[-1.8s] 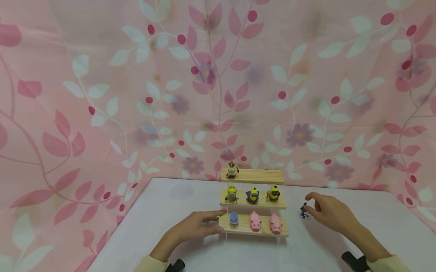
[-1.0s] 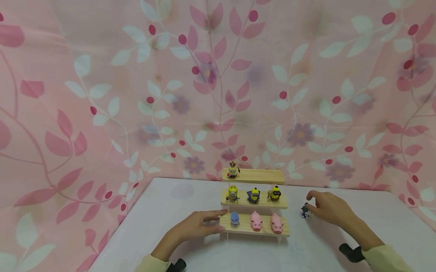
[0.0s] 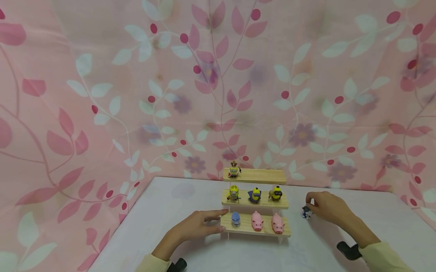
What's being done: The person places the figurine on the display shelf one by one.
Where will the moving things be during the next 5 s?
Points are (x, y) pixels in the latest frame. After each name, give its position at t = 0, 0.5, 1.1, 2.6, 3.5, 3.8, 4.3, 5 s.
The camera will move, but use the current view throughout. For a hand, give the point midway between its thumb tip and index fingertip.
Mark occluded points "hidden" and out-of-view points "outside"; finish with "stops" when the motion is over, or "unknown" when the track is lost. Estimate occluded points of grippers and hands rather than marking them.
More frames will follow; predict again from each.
black and white Kuromi figurine: (307, 212) (308, 211) (307, 208) (278, 182) (263, 173) (257, 171) stops
right hand: (307, 208) (309, 209) (308, 207) (281, 177) (263, 167) (257, 166) (252, 167) (252, 165)

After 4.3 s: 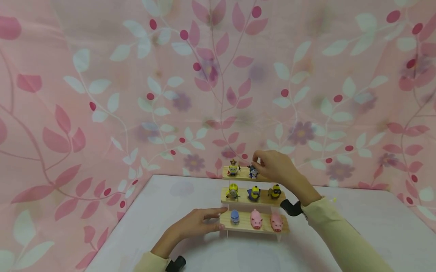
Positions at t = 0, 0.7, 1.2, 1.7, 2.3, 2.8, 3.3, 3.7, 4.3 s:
right hand: (252, 165) (252, 164) (255, 164) (266, 172) (275, 183) (282, 188) (293, 194) (304, 200) (316, 206)

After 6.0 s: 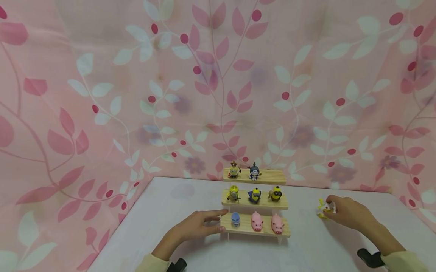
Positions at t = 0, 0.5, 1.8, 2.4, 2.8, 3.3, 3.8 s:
white and yellow figurine: (325, 209) (325, 209) (321, 205) (313, 194) (303, 184) (290, 175) (281, 170)
right hand: (326, 212) (326, 211) (321, 209) (313, 199) (303, 189) (290, 180) (281, 174)

